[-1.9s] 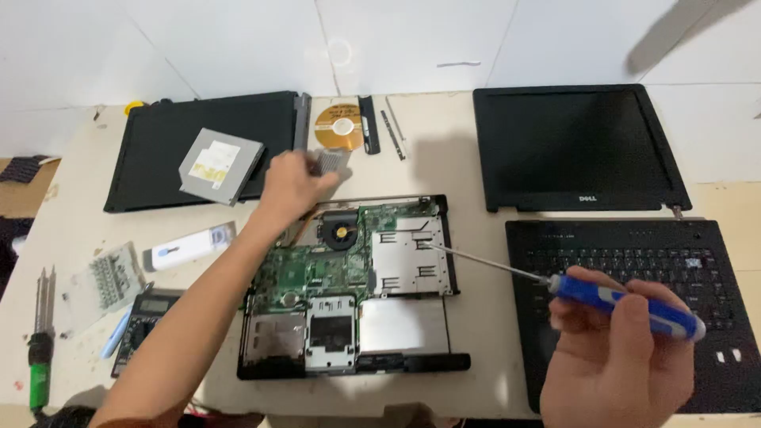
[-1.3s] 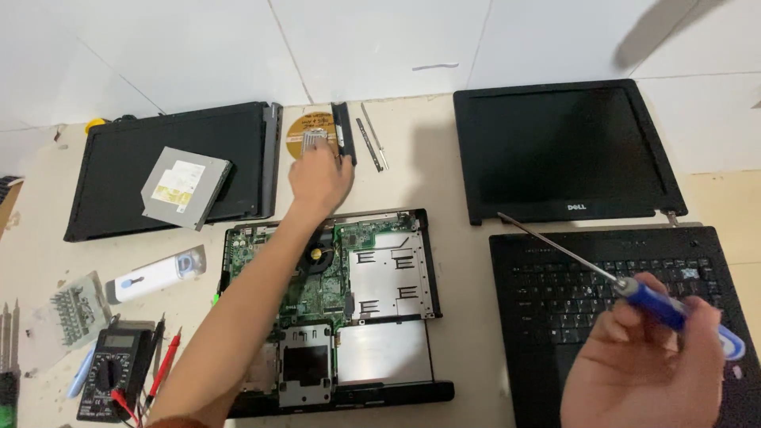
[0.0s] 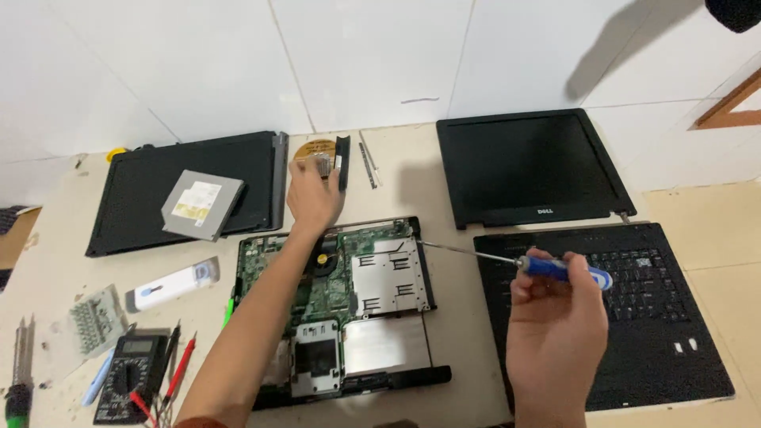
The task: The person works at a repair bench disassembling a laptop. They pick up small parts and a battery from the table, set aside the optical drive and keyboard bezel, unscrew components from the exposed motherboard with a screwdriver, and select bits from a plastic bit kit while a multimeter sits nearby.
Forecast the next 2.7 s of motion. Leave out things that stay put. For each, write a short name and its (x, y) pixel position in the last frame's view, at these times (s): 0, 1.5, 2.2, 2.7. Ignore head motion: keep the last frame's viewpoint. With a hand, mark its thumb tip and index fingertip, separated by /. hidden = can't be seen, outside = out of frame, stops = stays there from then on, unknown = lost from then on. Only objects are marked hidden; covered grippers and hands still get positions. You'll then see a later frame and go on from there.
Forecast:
blue-handled screwdriver: (529, 265) (548, 311) (413, 320) (478, 302)
thin silver metal strip: (373, 171) (399, 213) (374, 315) (384, 187)
left hand: (334, 170)/(321, 163) (386, 253)/(391, 270) (369, 366)/(379, 377) (382, 205)/(386, 218)
right hand: (582, 261)/(565, 259) (588, 272)/(584, 269) (379, 307)/(377, 315) (457, 266)/(446, 264)

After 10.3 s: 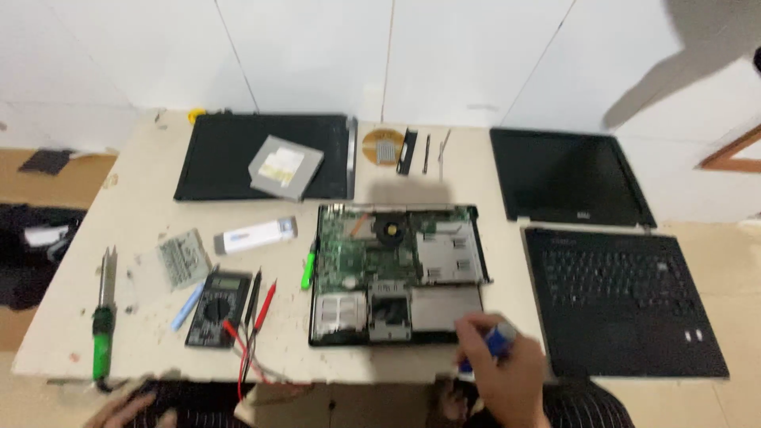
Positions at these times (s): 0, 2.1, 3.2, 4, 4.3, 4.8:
blue-handled screwdriver: (490, 347) (474, 339) outside outside (618, 427) (581, 369)
right hand: (463, 322)/(458, 328) (449, 310)/(449, 317) outside (672, 416)/(664, 418) (641, 391)/(633, 394) (598, 331)/(587, 336)

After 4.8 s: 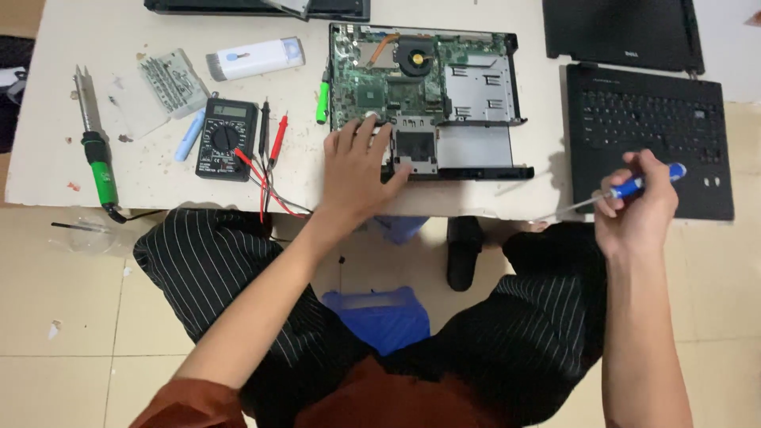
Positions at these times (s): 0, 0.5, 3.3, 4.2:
blue-handled screwdriver: (612, 193) (507, 106) (377, 176) (300, 144)
left hand: (408, 164)/(389, 126) (404, 170)/(398, 115) (395, 329)/(415, 319) (289, 186)/(296, 174)
right hand: (642, 153)/(628, 160) (528, 63)/(515, 79) (383, 200)/(371, 193) (320, 179)/(296, 149)

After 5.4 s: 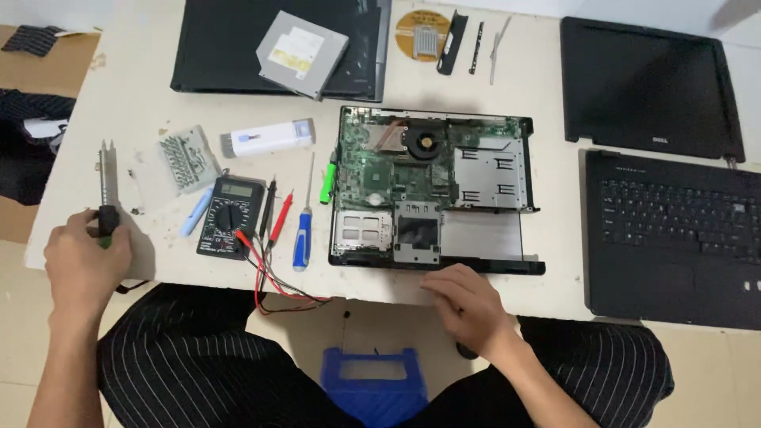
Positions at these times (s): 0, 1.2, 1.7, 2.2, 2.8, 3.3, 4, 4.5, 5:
silver optical drive: (301, 53) (301, 53) (301, 53) (311, 51) (430, 158) (541, 174) (534, 179) (502, 181) (508, 180)
left hand: (121, 229)/(101, 217) (397, 246)/(389, 208) (360, 103)/(294, 35) (335, 78)/(286, 36) (400, 124)/(466, 149) (541, 211)/(503, 139) (477, 136)/(480, 113) (456, 170)/(466, 153) (466, 205)/(461, 189)
right hand: (433, 290)/(422, 285) (494, 275)/(487, 265) (497, 275)/(492, 269) (488, 275)/(486, 276) (552, 215)/(533, 206) (582, 180)/(571, 161) (562, 187)/(567, 176) (530, 184)/(541, 166) (535, 180)/(544, 167)

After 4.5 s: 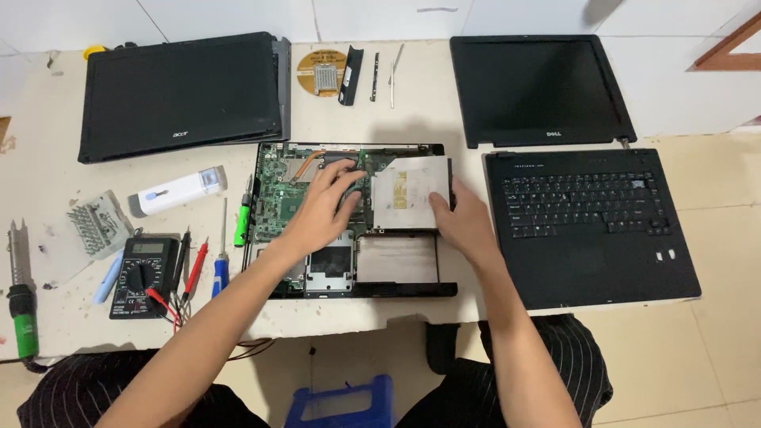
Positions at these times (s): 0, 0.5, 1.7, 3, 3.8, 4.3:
left hand: (356, 192)/(365, 174) (372, 223)/(367, 209) (435, 200)/(414, 159) (427, 193)/(417, 164) (414, 171)/(420, 166) (415, 170)/(422, 165)
right hand: (429, 194)/(443, 174) (428, 190)/(443, 175) (439, 192)/(443, 214) (445, 168)/(443, 174) (443, 199)/(448, 188) (440, 196)/(444, 191)

